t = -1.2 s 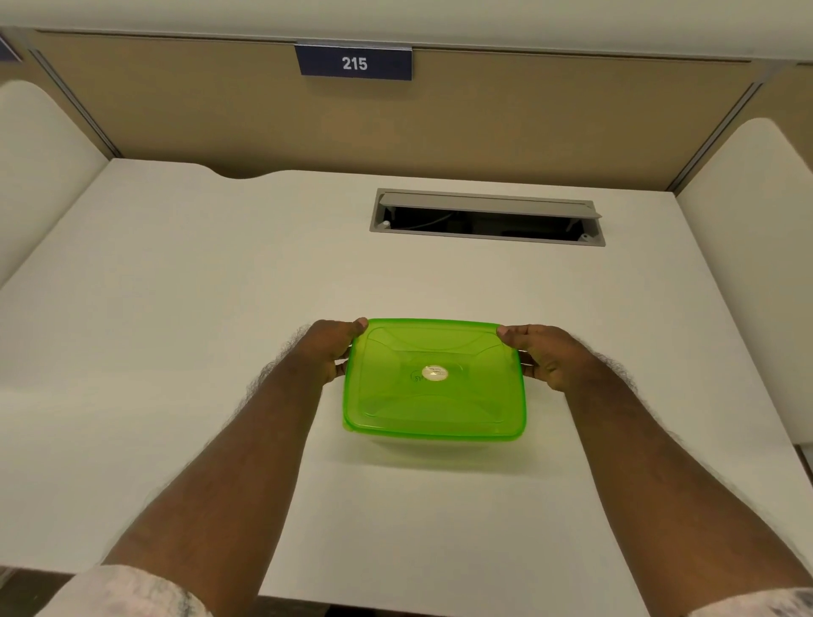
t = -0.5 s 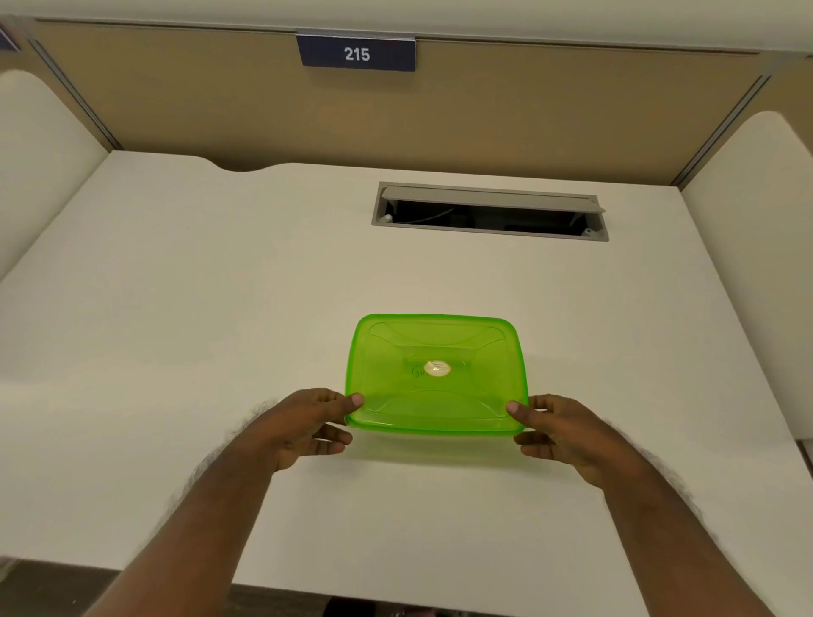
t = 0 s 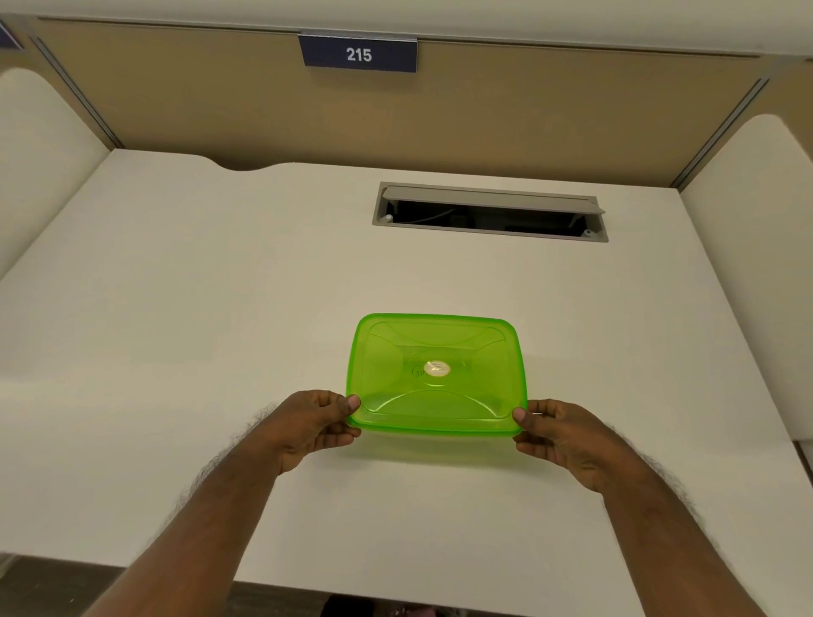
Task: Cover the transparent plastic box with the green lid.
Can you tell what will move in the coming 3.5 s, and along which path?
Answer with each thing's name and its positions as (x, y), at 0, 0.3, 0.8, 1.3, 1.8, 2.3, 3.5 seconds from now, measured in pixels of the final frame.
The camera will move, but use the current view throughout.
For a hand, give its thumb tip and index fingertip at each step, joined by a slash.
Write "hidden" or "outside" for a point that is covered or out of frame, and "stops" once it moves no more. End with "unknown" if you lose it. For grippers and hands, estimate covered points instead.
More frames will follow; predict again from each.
transparent plastic box with green lid: (437, 375) (436, 376) (436, 375) (438, 375) (439, 371) (496, 338) (590, 296)
left hand: (358, 401)/(357, 412) (358, 402)/(359, 412) (358, 398)/(355, 412) (422, 441)/(424, 451) (438, 427)/(438, 437) (463, 366)/(457, 374) (537, 305)/(530, 289)
right hand: (514, 414)/(511, 412) (514, 415)/(513, 414) (513, 415)/(515, 413) (503, 314)/(504, 312) (503, 321)/(501, 326) (584, 351)/(574, 353) (653, 337)/(657, 347)

